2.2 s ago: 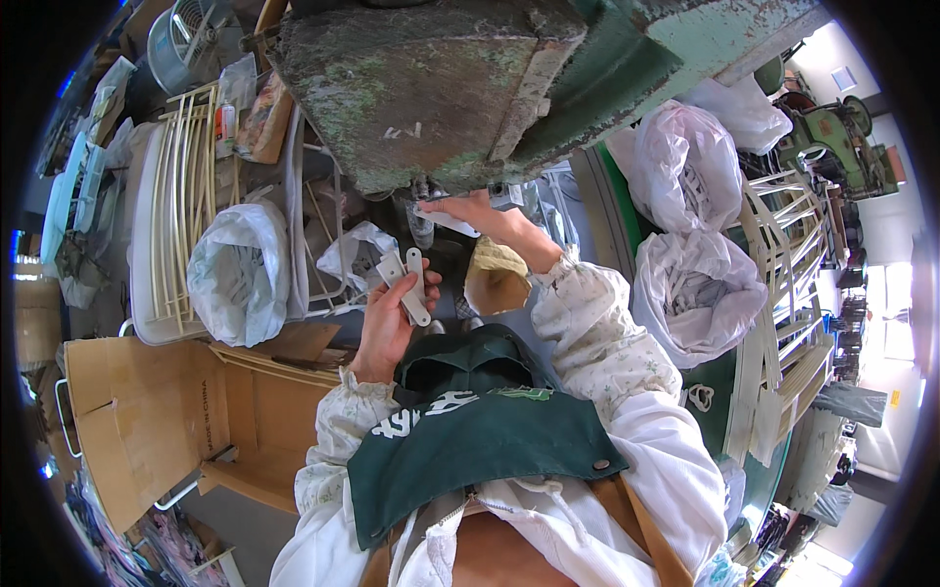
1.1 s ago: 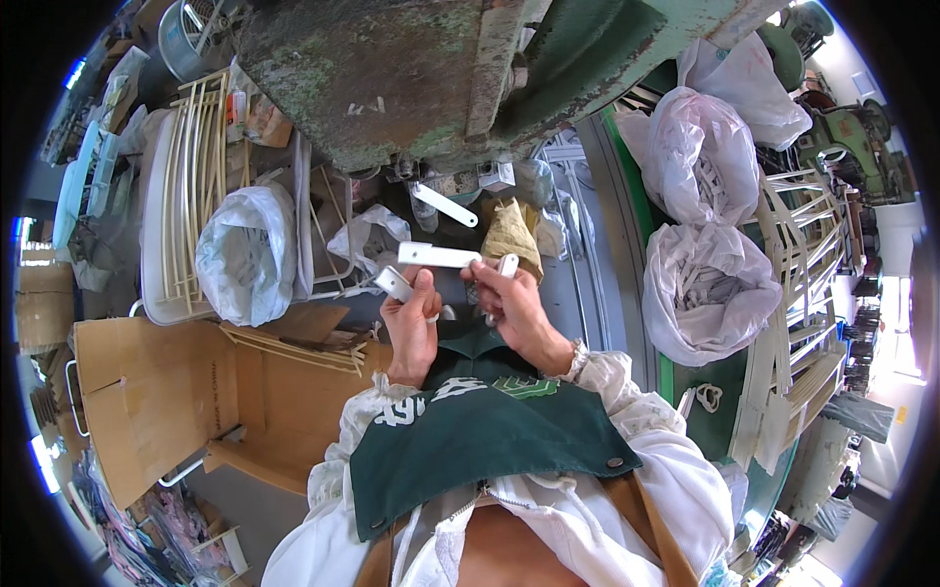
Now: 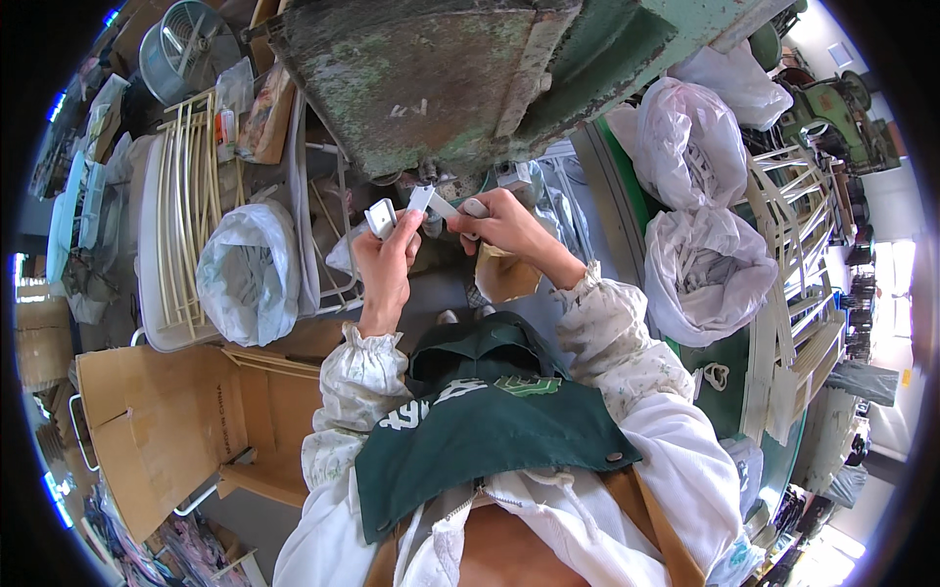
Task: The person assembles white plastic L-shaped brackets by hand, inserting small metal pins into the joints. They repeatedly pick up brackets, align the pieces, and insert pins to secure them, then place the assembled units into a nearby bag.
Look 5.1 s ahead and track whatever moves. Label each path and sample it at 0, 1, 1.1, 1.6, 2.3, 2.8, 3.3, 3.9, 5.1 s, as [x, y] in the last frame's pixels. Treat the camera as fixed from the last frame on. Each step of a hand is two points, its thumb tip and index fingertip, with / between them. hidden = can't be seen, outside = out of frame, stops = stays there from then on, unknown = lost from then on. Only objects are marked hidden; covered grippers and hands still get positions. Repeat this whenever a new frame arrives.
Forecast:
flat white strip with holes: [445, 210] [447, 210] [448, 214] [659, 154] hidden hidden hidden hidden hidden
white channel bracket: [417, 204] [415, 211] [411, 215] [641, 119] hidden hidden hidden hidden hidden
flat white strip with holes: hidden hidden hidden hidden [439, 197] [448, 193] [444, 218] stops
white channel bracket: hidden hidden hidden hidden hidden [402, 250] [398, 268] [394, 288] [437, 274]
white channel bracket: [382, 220] [370, 225] [368, 226] [368, 273] [393, 257] [389, 232] [376, 256] [399, 256] [406, 279]
small stack of white strips: [474, 210] [481, 210] [479, 211] [657, 229] [464, 202] [470, 204] [501, 189] hidden [488, 233]
left hand: [415, 214]/[420, 216] [405, 223]/[406, 221] [403, 222]/[405, 220] [373, 271]/[397, 254] [396, 250]/[405, 245] [388, 239]/[410, 226] [369, 259]/[391, 244] [400, 268]/[402, 259] [429, 272]/[450, 270]
right hand: [451, 221]/[463, 236] [457, 222]/[462, 237] [453, 224]/[460, 239] [667, 175]/[655, 181] [437, 200]/[448, 199] [444, 198]/[445, 198] [490, 204]/[493, 198] [455, 176]/[454, 160] [460, 254]/[454, 244]

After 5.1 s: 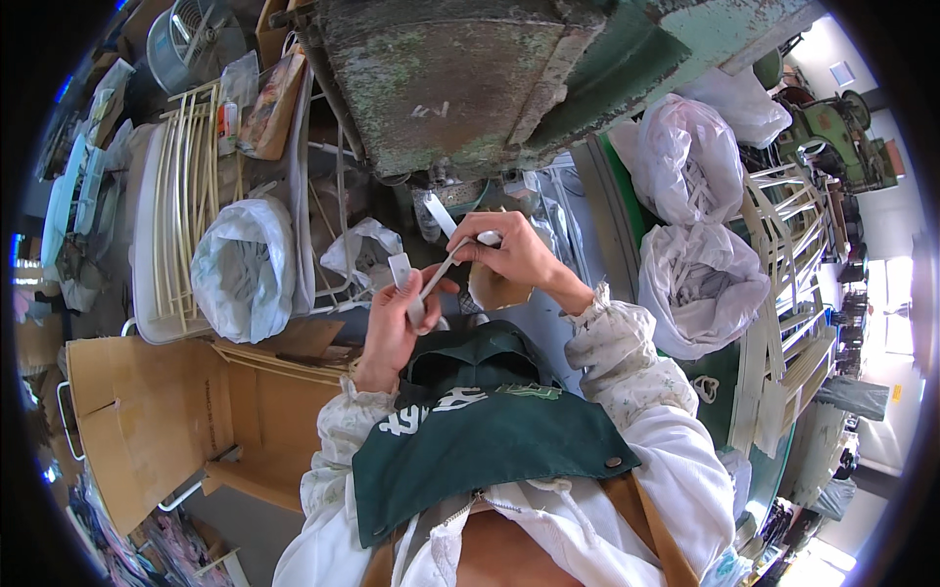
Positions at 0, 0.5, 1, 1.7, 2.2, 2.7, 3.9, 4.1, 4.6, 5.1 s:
flat white strip with holes: [442, 217] [443, 215] [447, 217] [472, 205] [519, 252] [531, 335] hidden hidden hidden hidden
white channel bracket: [436, 276] [420, 206] [418, 210] [425, 206] [487, 242] [496, 352] hidden hidden hidden hidden
flat white strip with holes: hidden hidden hidden hidden hidden hidden hidden [517, 201] [452, 209] [451, 205]
white channel bracket: [404, 280] [385, 213] [378, 216] [367, 220] [436, 256] [432, 376] [457, 269] [428, 278] [402, 264] [400, 268]
small stack of white strips: [489, 238] [468, 223] [480, 220] [510, 219] [559, 278] [592, 326] [537, 233] [530, 222] hidden hidden
left hand: [428, 273]/[449, 273] [414, 212]/[419, 222] [408, 222]/[411, 223] [394, 222]/[403, 232] [455, 259]/[468, 262] [462, 350]/[473, 326] [477, 273]/[483, 255] [431, 270]/[442, 257] [397, 264]/[421, 245] [400, 269]/[417, 254]
right hand: [460, 258]/[454, 247] [444, 229]/[452, 241] [455, 227]/[455, 241] [484, 222]/[480, 237] [529, 275]/[528, 284] [553, 324]/[543, 301] [716, 200]/[730, 193] [526, 217]/[517, 194] [478, 200]/[466, 201] [442, 189]/[440, 181]

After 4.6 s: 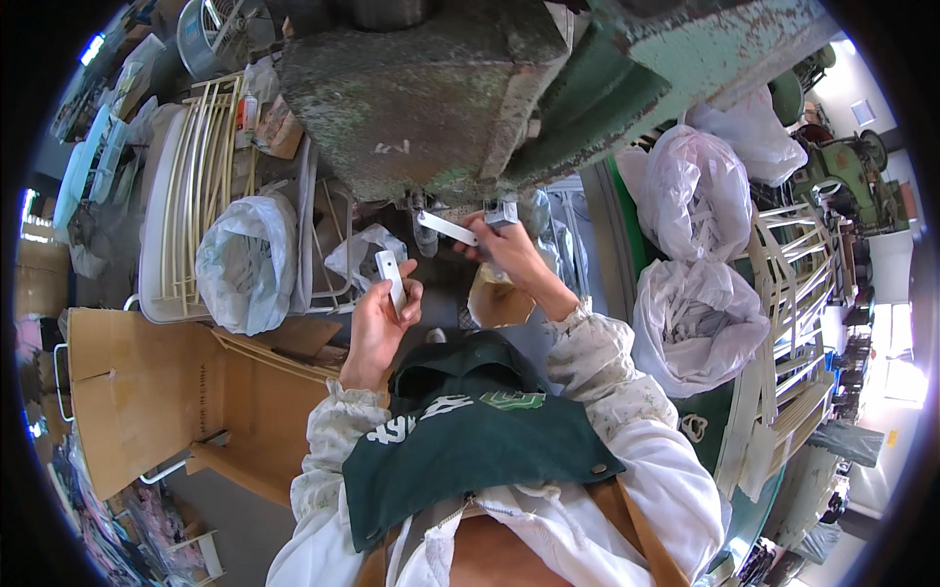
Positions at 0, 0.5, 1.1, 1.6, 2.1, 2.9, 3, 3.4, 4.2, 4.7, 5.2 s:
flat white strip with holes: [446, 229] [450, 223] [450, 223] [441, 225] [447, 225] [439, 226] [441, 225] [441, 230] [441, 235] [442, 220] [719, 204]
white channel bracket: [392, 279] [389, 283] [396, 278] [391, 274] [388, 259] [404, 219] [414, 219] [416, 221] [411, 231] [407, 217] [709, 185]
small stack of white strips: hidden hidden hidden hidden hidden [474, 234] [476, 235] [473, 238] [477, 250] [485, 235] [720, 226]
left hand: [387, 278]/[413, 262] [389, 284]/[407, 270] [397, 279]/[411, 266] [391, 272]/[402, 260] [389, 255]/[401, 241] [401, 220]/[413, 204] [413, 221]/[425, 204] [416, 223]/[426, 207] [401, 242]/[407, 257] [398, 223]/[404, 242] [365, 286]/[387, 293]
right hand: [473, 222]/[462, 221] [445, 206]/[443, 197] [479, 201]/[482, 185] [428, 218]/[433, 188] [440, 214]/[448, 201] [448, 241]/[455, 250] [447, 239]/[455, 250] [446, 245]/[453, 252] [448, 252]/[449, 263] [449, 237]/[454, 253] [721, 220]/[709, 222]

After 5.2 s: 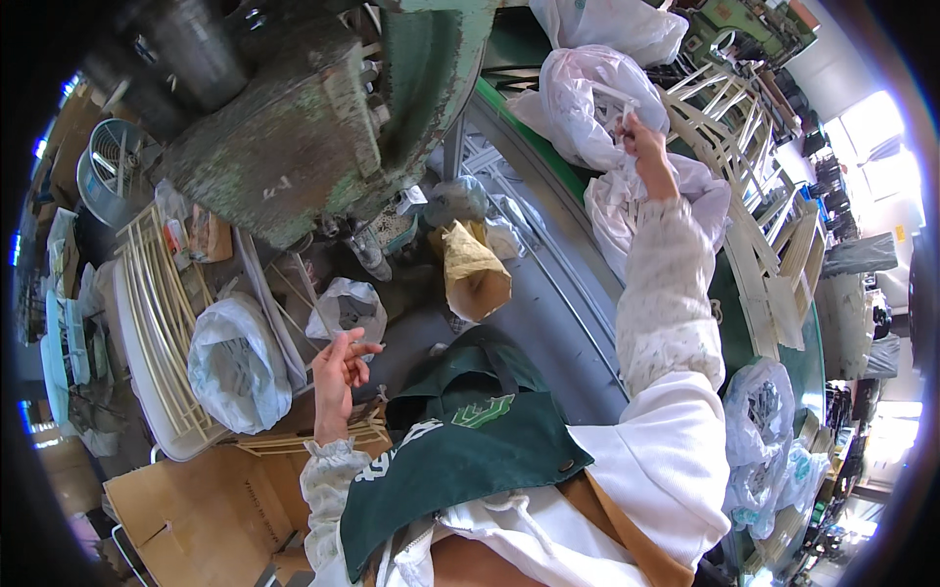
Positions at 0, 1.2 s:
left hand: [338, 334]/[361, 331] [399, 345]/[411, 340]
right hand: [627, 113]/[617, 121] [383, 213]/[381, 213]

